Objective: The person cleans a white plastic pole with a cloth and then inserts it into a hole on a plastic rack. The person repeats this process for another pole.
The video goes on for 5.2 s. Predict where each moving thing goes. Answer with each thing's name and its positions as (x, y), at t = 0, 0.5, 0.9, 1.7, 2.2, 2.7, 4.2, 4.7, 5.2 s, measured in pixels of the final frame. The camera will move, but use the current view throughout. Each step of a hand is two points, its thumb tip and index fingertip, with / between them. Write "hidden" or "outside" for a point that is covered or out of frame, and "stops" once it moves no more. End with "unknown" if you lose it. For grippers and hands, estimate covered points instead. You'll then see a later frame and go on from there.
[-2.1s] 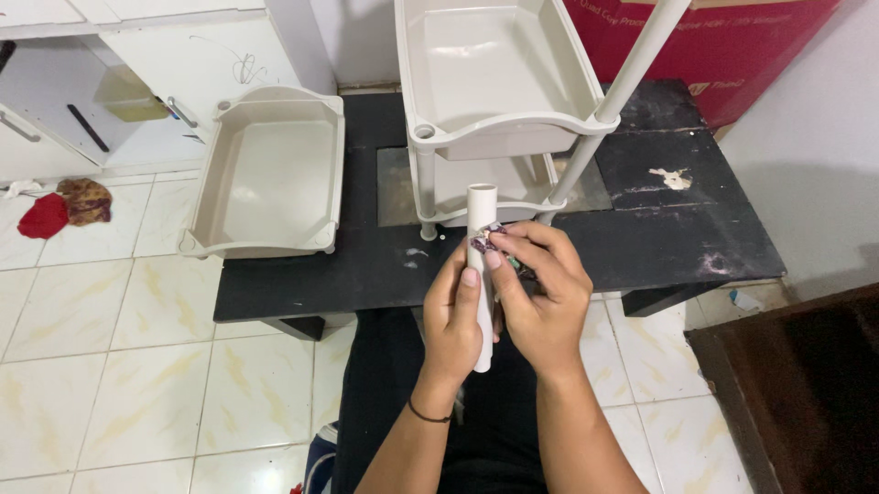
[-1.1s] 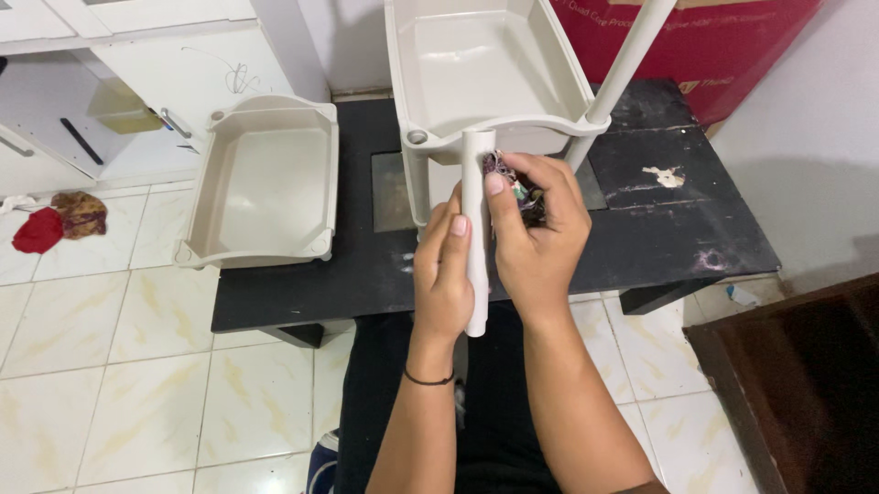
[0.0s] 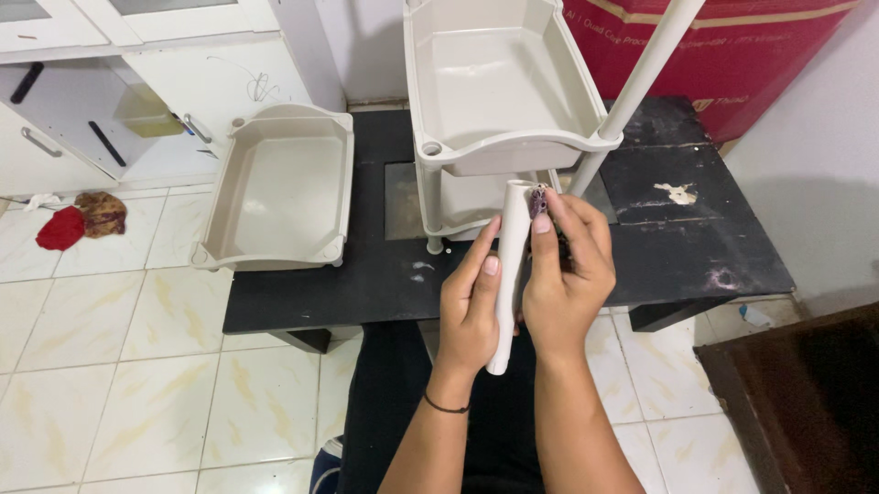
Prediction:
dark patterned cloth: (545, 220) (529, 222) (543, 228) (558, 237) (525, 228) (553, 239) (560, 243) (546, 247) (555, 242)
left hand: (490, 257)/(497, 218) (496, 262)/(499, 221) (503, 268)/(501, 226) (499, 270)/(505, 234) (487, 257)/(490, 222) (491, 266)/(503, 228) (494, 272)/(510, 233) stops
right hand: (537, 224)/(543, 199) (533, 236)/(536, 210) (539, 234)/(545, 209) (543, 236)/(552, 210) (523, 245)/(526, 219) (537, 242)/(545, 216) (540, 234)/(554, 217) (539, 242)/(545, 226) (548, 239)/(551, 222)

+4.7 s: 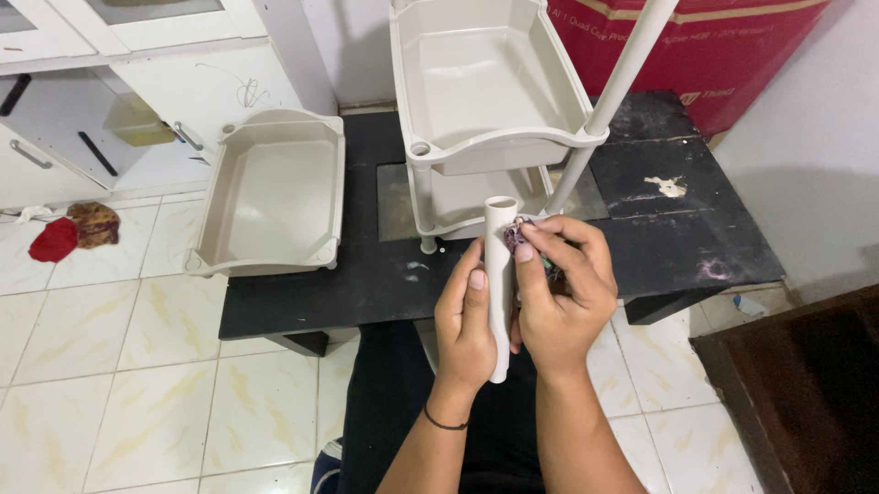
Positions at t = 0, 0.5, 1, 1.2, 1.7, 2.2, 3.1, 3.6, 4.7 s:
dark patterned cloth: (532, 247) (540, 242) (529, 244) (539, 243) (539, 244) (549, 249) (534, 244) stops
left hand: (476, 276)/(494, 239) (479, 275)/(496, 237) (479, 273)/(501, 234) (481, 274)/(501, 236) (481, 275)/(502, 237) (486, 277)/(505, 240) (498, 279)/(498, 235) (497, 278)/(507, 233) (493, 281)/(513, 234)

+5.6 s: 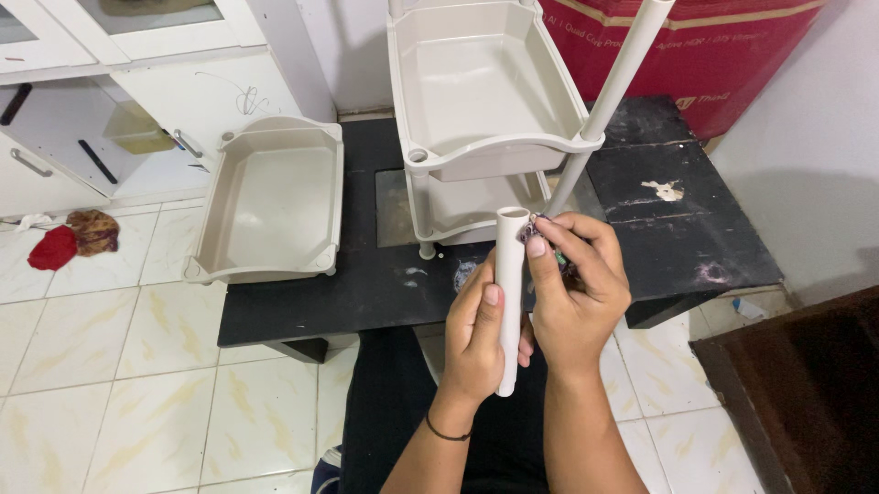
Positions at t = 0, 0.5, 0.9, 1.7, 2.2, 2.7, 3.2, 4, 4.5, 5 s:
white plastic pole: (510, 301) (502, 300) (508, 303) (502, 299) (485, 295) (492, 300) (490, 300) (500, 306) stops
dark patterned cloth: (547, 248) (534, 253) (544, 252) (538, 251) (515, 255) (523, 243) (516, 246) (536, 246) (536, 258) (541, 251)
left hand: (488, 283)/(514, 238) (481, 282)/(508, 236) (485, 286)/(494, 242) (476, 280)/(494, 236) (476, 280)/(474, 234) (476, 282)/(484, 237) (468, 279)/(491, 234) (506, 293)/(503, 243) stops
right hand: (533, 242)/(540, 222) (523, 248)/(530, 229) (525, 247)/(534, 230) (525, 246)/(531, 224) (504, 251)/(510, 229) (510, 244)/(519, 221) (516, 247)/(515, 228) (528, 243)/(526, 223) (510, 250)/(523, 231) (519, 247)/(526, 229)

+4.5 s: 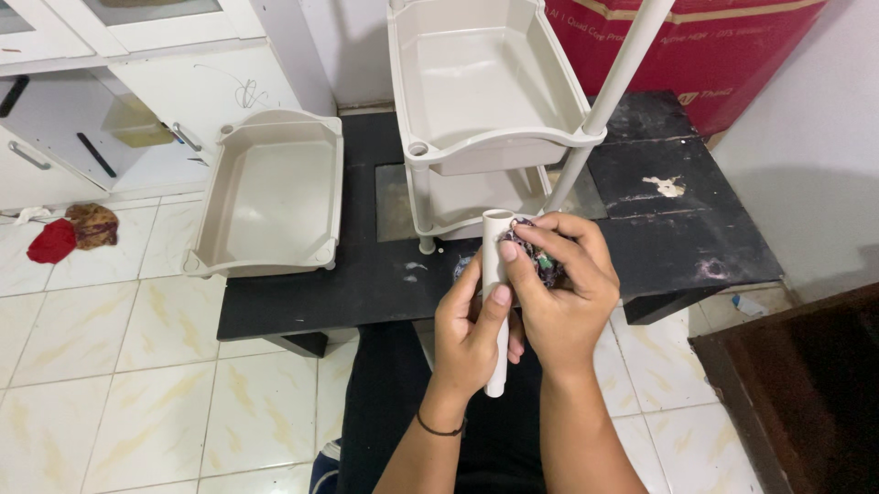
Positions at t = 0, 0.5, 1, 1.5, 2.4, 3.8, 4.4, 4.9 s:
left hand: (504, 287)/(504, 239) (502, 285)/(506, 239) (493, 281)/(508, 244) (491, 281)/(509, 245) (484, 280)/(482, 228) (473, 274)/(496, 225) (471, 273)/(490, 245) (469, 274)/(495, 247)

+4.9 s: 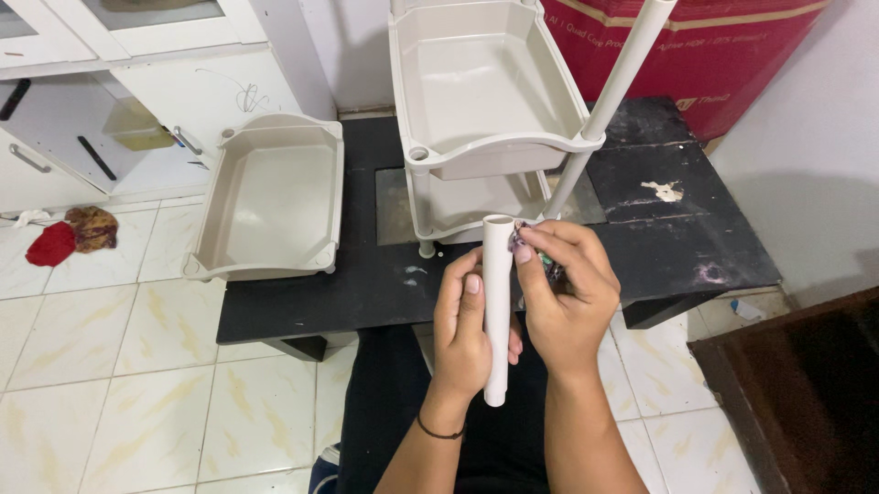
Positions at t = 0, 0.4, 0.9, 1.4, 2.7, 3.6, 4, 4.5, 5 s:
dark patterned cloth: (536, 254) (530, 262) (544, 256) (525, 264) (524, 268) (533, 269) (532, 272) (539, 274) (539, 277)
right hand: (523, 246)/(526, 230) (519, 251)/(523, 235) (525, 245)/(527, 229) (515, 255)/(518, 241) (510, 260)/(513, 242) (513, 256)/(522, 237) (509, 260)/(520, 247) (513, 261)/(522, 249) (515, 260)/(526, 256)

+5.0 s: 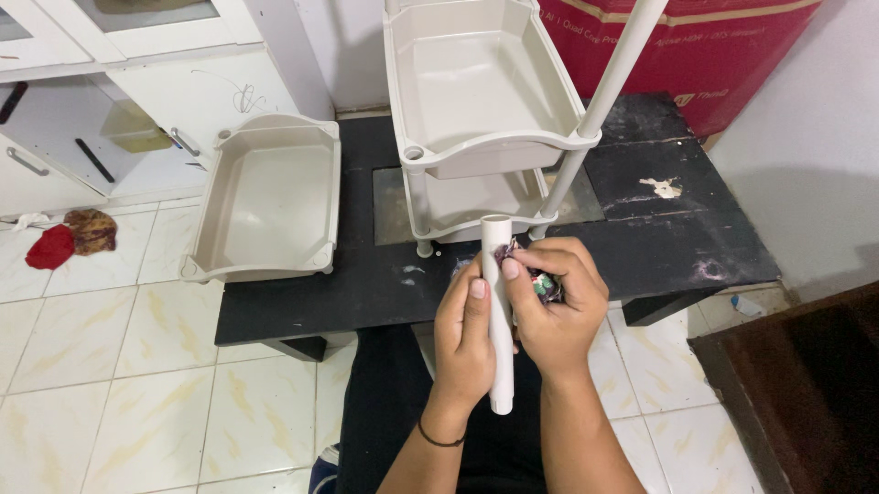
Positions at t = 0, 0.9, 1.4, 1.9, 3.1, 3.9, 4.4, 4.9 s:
left hand: (476, 280)/(505, 248) (479, 279)/(486, 246) (484, 282)/(487, 247) (488, 283)/(481, 248) (473, 276)/(479, 244) (467, 272)/(491, 242) (466, 278)/(479, 243) (480, 277)/(475, 242)

